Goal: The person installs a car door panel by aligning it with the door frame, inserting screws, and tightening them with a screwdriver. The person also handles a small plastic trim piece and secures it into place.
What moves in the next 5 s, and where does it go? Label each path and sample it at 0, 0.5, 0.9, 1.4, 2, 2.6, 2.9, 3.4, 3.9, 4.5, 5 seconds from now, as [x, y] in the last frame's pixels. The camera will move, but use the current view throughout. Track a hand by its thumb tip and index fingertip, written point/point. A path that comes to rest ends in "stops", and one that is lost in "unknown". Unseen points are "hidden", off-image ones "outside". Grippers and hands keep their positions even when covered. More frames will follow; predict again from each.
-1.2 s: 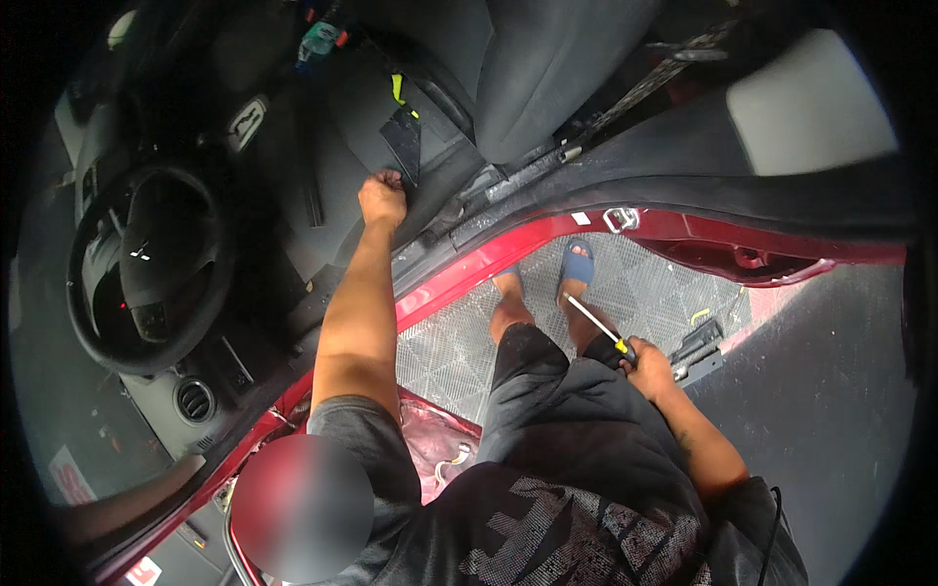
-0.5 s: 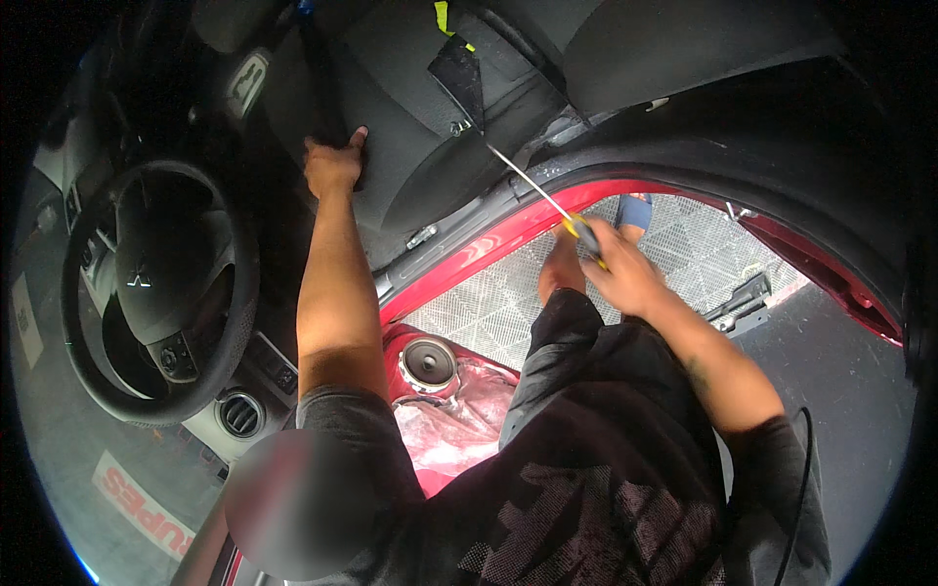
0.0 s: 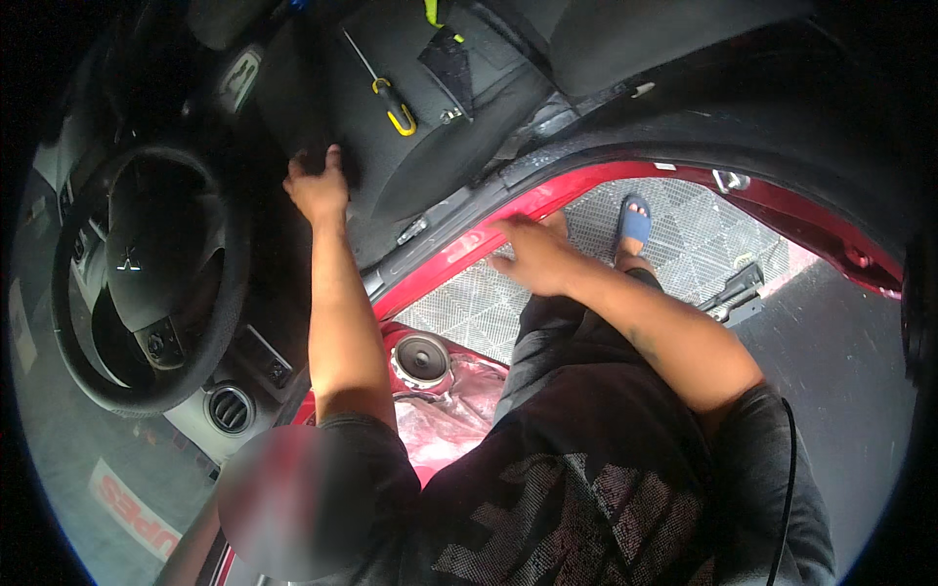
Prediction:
left hand: [332, 150]/[309, 154] outside unknown
right hand: [491, 260]/[487, 221] outside outside outside outside outside outside [810, 555]/[799, 540] [728, 301]/[718, 268] [719, 281]/[709, 242] [715, 278]/[703, 243]

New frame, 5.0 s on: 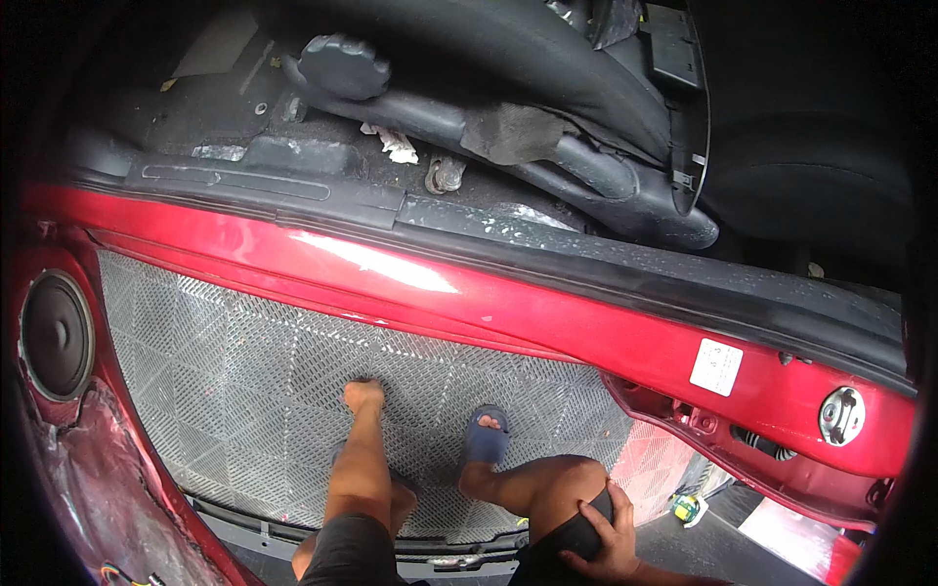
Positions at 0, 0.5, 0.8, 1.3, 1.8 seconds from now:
left hand: [371, 382]/[367, 385] [434, 61]/[415, 33] [445, 2]/outside outside [480, 576]/[472, 571]
right hand: [571, 549]/[589, 504] outside/[580, 545] outside/[565, 561] outside outside/[639, 578]

